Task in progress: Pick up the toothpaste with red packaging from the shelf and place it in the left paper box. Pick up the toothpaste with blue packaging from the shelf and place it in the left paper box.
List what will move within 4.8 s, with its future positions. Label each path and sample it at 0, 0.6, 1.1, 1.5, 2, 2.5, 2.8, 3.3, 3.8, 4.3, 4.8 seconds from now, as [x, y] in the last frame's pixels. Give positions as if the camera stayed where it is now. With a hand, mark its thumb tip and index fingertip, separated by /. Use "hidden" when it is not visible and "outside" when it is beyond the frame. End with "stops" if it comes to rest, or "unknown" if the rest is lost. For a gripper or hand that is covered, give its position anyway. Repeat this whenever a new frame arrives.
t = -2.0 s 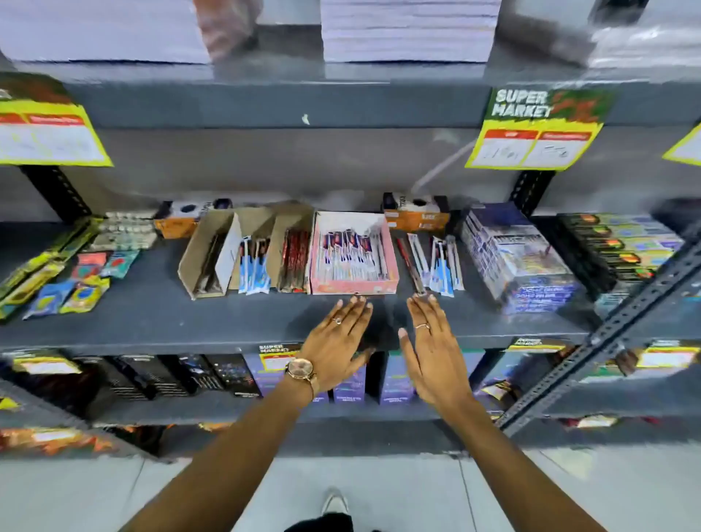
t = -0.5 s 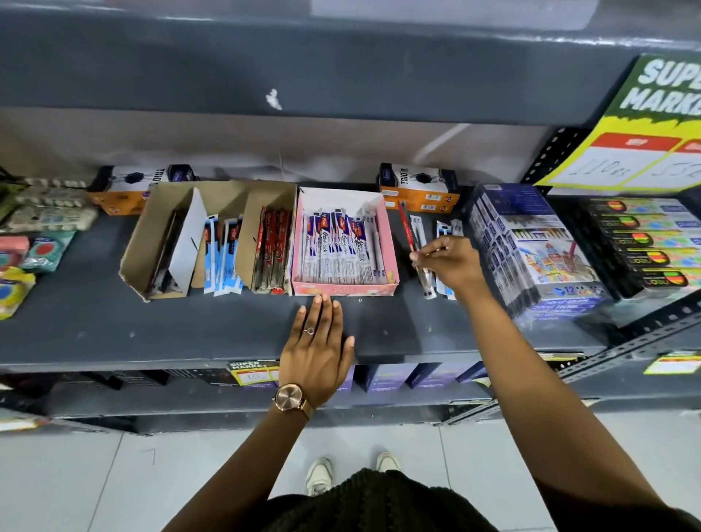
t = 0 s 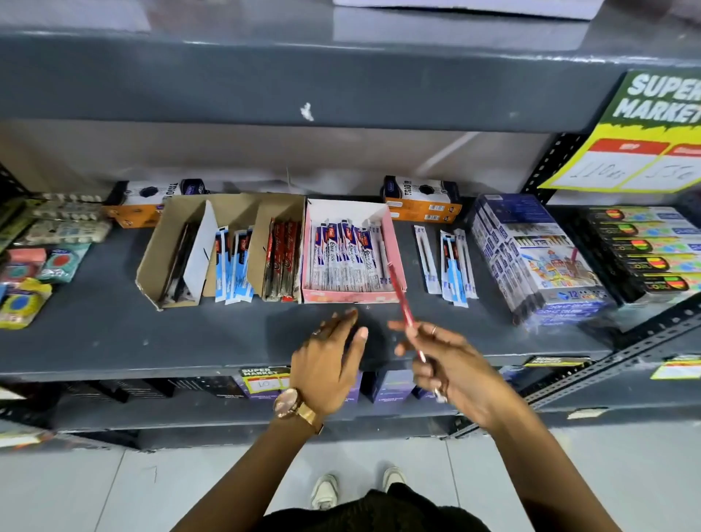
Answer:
red toothpaste packet: [414, 331] [365, 372] [360, 377] [338, 361] [294, 264] [264, 255] [272, 253] [280, 256] stops
blue toothpaste packet: [427, 260] [427, 260] [427, 260] [427, 260] [427, 260] [427, 260] [427, 260] [427, 260] [427, 260] [431, 260] [415, 281]
left hand: [364, 332]/[358, 318] [334, 326]/[332, 316] [323, 332]/[324, 322] [299, 308]/[300, 293] [232, 329]/[224, 310] [220, 336]/[221, 316] [222, 335]/[221, 315] [230, 327]/[229, 314] [357, 334]/[344, 324] [365, 333]/[353, 318] [362, 334]/[357, 309]
right hand: [407, 331]/[390, 331] [365, 379]/[359, 370] [359, 395]/[358, 380] [345, 388]/[345, 371] [304, 285]/[298, 273] [274, 256]/[273, 243] [278, 269]/[275, 253] [339, 236]/[326, 236] [414, 260]/[436, 254] [430, 250]/[431, 231] [418, 282]/[418, 284]

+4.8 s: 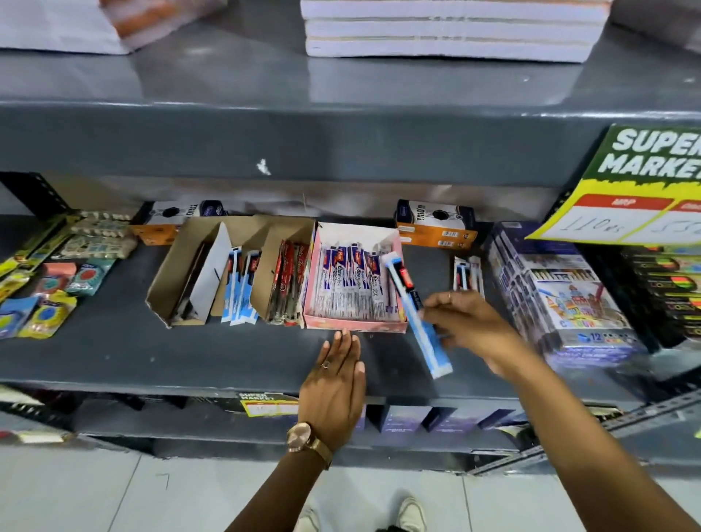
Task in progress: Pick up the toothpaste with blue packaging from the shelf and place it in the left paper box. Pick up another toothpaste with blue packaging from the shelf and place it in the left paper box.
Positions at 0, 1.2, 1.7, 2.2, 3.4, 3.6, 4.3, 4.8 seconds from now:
blue toothpaste packet: [417, 315] [326, 399] [235, 277] [234, 287] [239, 282] stops
blue toothpaste packet: [463, 275] [463, 275] [463, 275] [463, 275] [463, 275] [463, 275] [463, 275] [468, 301]
left hand: [360, 366]/[358, 339] [283, 335]/[295, 332] [186, 348]/[194, 333] [197, 357]/[201, 339] [305, 357]/[309, 336] [362, 360]/[361, 340] [384, 370]/[376, 350] [382, 372]/[378, 346]
right hand: [419, 316]/[418, 319] [326, 433]/[326, 419] [231, 295]/[226, 277] [222, 292]/[226, 280] [414, 295]/[408, 297] [452, 298]/[466, 293] [453, 305]/[489, 281] [449, 299]/[481, 288]

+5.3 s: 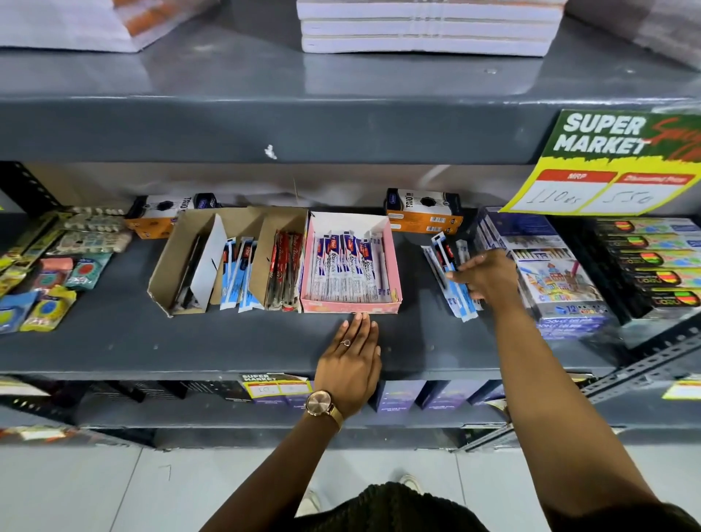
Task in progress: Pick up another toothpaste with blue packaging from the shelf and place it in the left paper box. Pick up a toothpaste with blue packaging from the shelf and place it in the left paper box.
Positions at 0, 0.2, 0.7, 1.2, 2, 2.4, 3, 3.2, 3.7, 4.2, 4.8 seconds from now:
blue toothpaste packet: [456, 275] [445, 281] [336, 363] [283, 407] [228, 343] [220, 275] [235, 277] [234, 277] [245, 273] stops
blue toothpaste packet: [441, 282] [441, 282] [441, 282] [441, 282] [441, 282] [441, 282] [441, 282] [441, 282] [441, 282] [441, 282] [437, 267]
left hand: [376, 352]/[371, 325] [369, 341]/[370, 322] [301, 316]/[312, 316] [266, 354]/[270, 351] [226, 346]/[222, 327] [227, 348]/[230, 334] [219, 342]/[218, 322] [220, 343]/[219, 323] [219, 342]/[220, 328] [371, 350]/[367, 328] [395, 342]/[384, 324]
right hand: [445, 276]/[463, 274] [441, 280]/[449, 276] [341, 373]/[344, 357] [298, 439]/[304, 420] [243, 369]/[254, 340] [217, 291]/[223, 274] [238, 262]/[237, 248] [240, 265]/[239, 251] [256, 263]/[258, 250] [438, 283]/[450, 271] [440, 280]/[443, 263]

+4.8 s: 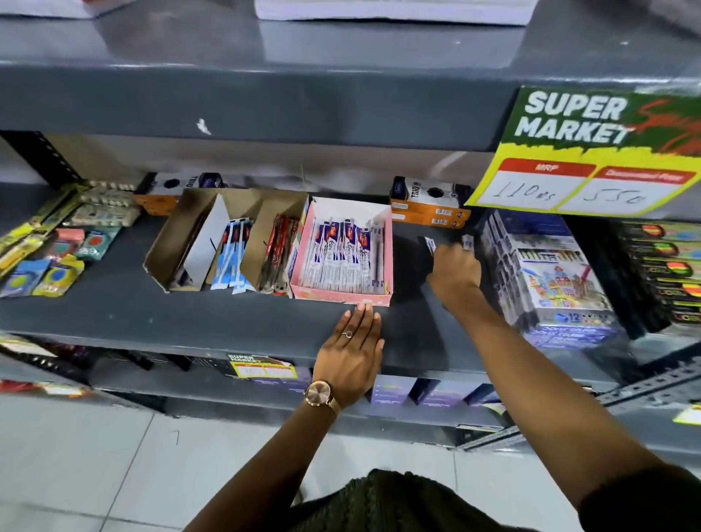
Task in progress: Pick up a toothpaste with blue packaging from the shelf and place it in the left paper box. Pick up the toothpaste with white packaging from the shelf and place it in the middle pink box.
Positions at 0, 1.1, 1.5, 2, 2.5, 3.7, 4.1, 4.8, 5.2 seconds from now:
blue toothpaste packet: [437, 261] [354, 340] [343, 338] [309, 314] [217, 247] [227, 250] [234, 254] stops
white toothpaste packet: [469, 243] [469, 243] [469, 243] [469, 243] [469, 243] [469, 243] [469, 243] [469, 243] [462, 274]
left hand: [380, 336]/[373, 316] [325, 294]/[331, 289] [318, 291]/[320, 287] [252, 261]/[254, 247] [135, 300]/[139, 281] [146, 314]/[156, 293] [212, 337]/[214, 301] [365, 339]/[359, 312] [364, 341]/[359, 315]
right hand: [438, 275]/[443, 258] [355, 356]/[354, 343] [345, 362]/[345, 347] [302, 328]/[307, 300] [209, 259]/[210, 237] [218, 268]/[219, 248] [271, 266]/[254, 248] [454, 284]/[469, 272] [467, 280]/[478, 263]

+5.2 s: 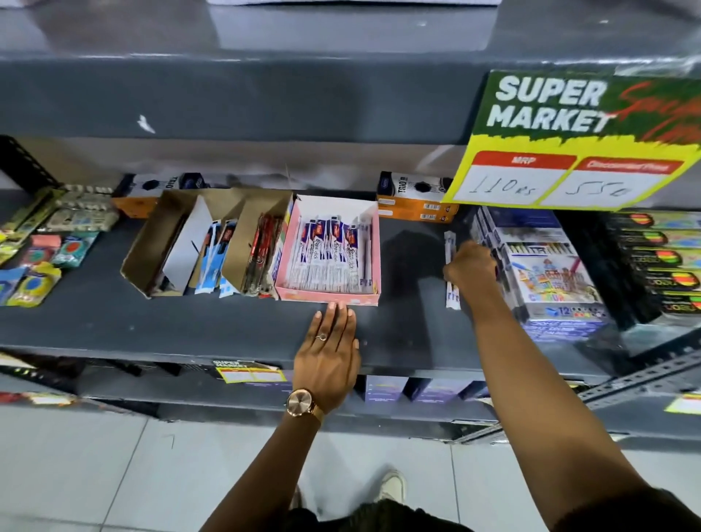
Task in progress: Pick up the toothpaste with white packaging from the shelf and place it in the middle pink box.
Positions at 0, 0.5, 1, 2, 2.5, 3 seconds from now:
white toothpaste packet: [451, 270] [435, 266] [352, 331] [320, 343] [322, 283] [318, 255]
left hand: [353, 342]/[347, 315] [352, 342]/[350, 316] [311, 279]/[317, 279] [303, 283]/[303, 271] [255, 254]/[274, 252] [262, 316]/[269, 314]
right hand: [456, 275]/[467, 258] [437, 270]/[443, 274] [355, 342]/[340, 338] [317, 348]/[317, 336] [331, 311]/[333, 299] [322, 268]/[328, 258]

